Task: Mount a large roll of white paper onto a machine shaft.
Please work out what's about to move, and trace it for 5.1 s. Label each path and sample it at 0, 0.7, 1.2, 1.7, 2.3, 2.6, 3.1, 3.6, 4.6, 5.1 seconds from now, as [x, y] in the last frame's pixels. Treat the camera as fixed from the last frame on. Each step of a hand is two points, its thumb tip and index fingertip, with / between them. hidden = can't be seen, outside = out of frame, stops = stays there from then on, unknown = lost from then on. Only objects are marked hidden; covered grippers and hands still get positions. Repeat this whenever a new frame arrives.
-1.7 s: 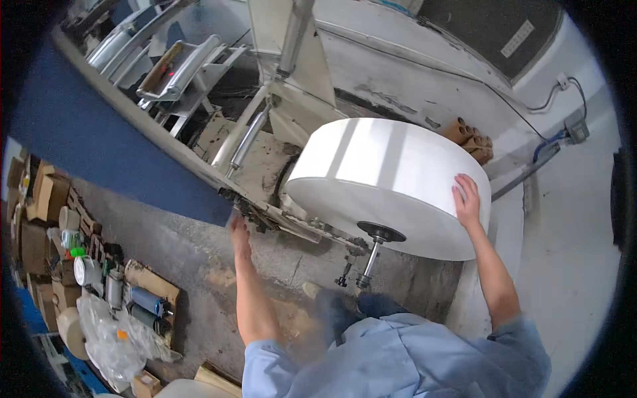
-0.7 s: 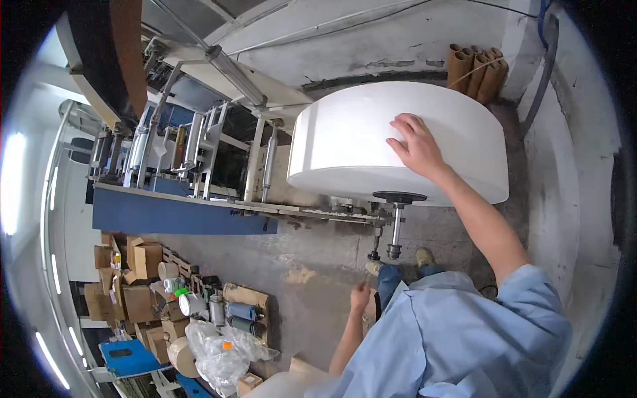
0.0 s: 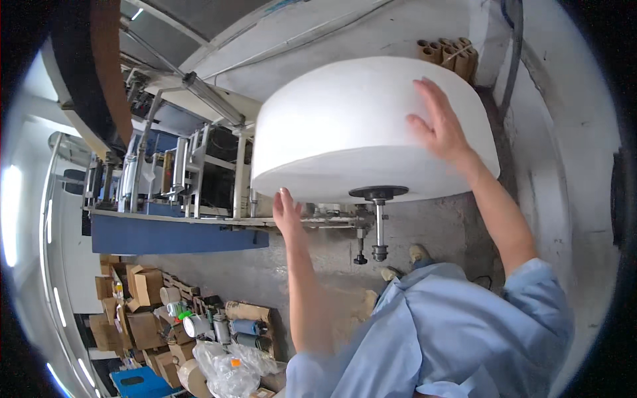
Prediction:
large white paper roll: [373, 131] [368, 117] [355, 112] [366, 117] [362, 129] [354, 104] [363, 101] [362, 116] [366, 104] [362, 95]
left hand: [282, 191]/[280, 191] [282, 177]/[277, 183] [313, 161]/[289, 167] [312, 162]/[286, 172] [317, 177]/[310, 177] [324, 155]/[298, 169] [316, 155]/[295, 163] [312, 163]/[308, 165] [303, 174]/[296, 180] [298, 161]/[290, 163]
right hand: [415, 115]/[419, 83] [469, 158]/[482, 154] [469, 152]/[473, 150] [453, 151]/[474, 146] [465, 164]/[479, 155] [450, 138]/[469, 132] [460, 132]/[466, 135] [438, 154]/[449, 146] [457, 132]/[461, 140] [452, 150]/[456, 145]

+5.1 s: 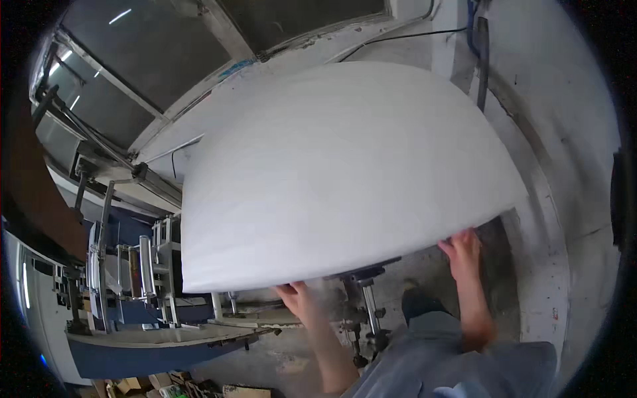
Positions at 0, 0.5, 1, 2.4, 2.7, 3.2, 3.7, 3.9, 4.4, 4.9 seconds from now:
large white paper roll: [343, 179] [346, 197] [346, 197] [344, 203] [344, 207] [343, 201] [345, 207] [345, 203] [350, 198] [350, 198]
left hand: [286, 280]/[274, 275] [304, 315]/[304, 315] [346, 322]/[345, 318] [275, 259]/[262, 267] [293, 256]/[266, 267] [286, 256]/[267, 267] [307, 249]/[268, 262] [304, 248]/[265, 264] [320, 295]/[300, 285] [372, 334]/[364, 324]
right hand: [456, 233]/[458, 224] [466, 228]/[465, 221] [448, 257]/[449, 246] [458, 205]/[449, 204] [454, 204]/[447, 203] [452, 207]/[449, 207] [465, 202]/[456, 203] [467, 201]/[458, 195] [462, 251]/[461, 245] [474, 282]/[482, 283]

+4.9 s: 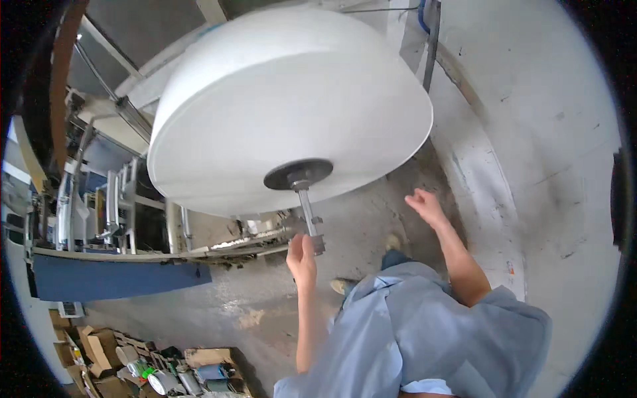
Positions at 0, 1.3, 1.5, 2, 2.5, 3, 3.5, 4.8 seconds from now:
large white paper roll: [291, 114] [321, 80] [313, 77] [333, 71] [335, 76] [335, 76] [335, 76] [327, 74]
left hand: [307, 239]/[301, 235] [303, 68]/[267, 68] [313, 70]/[280, 75] [355, 76]/[333, 81] [397, 140]/[380, 156] [421, 148]/[410, 165] [415, 156]/[401, 168] [368, 67]/[340, 90]
right hand: [407, 199]/[417, 203] [436, 164]/[436, 161] [430, 134]/[430, 132] [408, 119]/[406, 120] [399, 116]/[394, 114] [411, 107]/[407, 103] [372, 43]/[366, 40] [374, 63]/[353, 51]

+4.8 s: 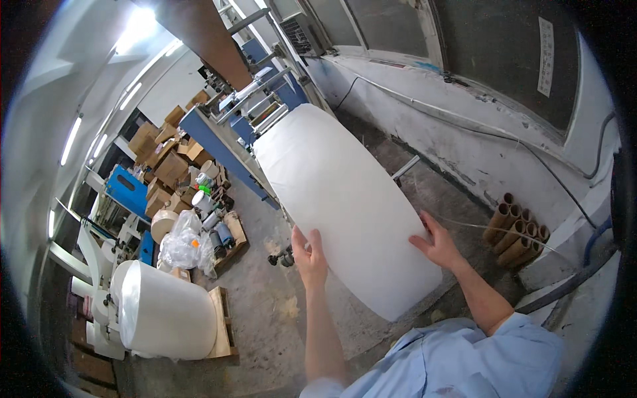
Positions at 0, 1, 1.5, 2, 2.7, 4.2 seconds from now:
left hand: [314, 230]/[302, 222] [363, 273]/[334, 262] [361, 280]/[332, 269] [360, 277]/[337, 266] [367, 276]/[340, 269] [360, 264]/[352, 248]
right hand: [413, 239]/[423, 211] [399, 223]/[407, 188] [391, 244]/[396, 208] [364, 278]/[349, 243] [378, 219]/[385, 213] [378, 263]/[364, 251]

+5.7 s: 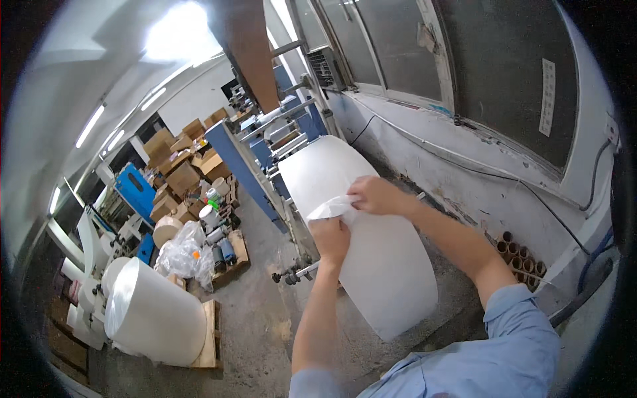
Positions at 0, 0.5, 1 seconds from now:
left hand: [338, 223]/[339, 213] [328, 232]/[310, 225] [392, 284]/[393, 270]
right hand: [358, 210]/[351, 199] [379, 247]/[373, 244] [398, 242]/[393, 233]

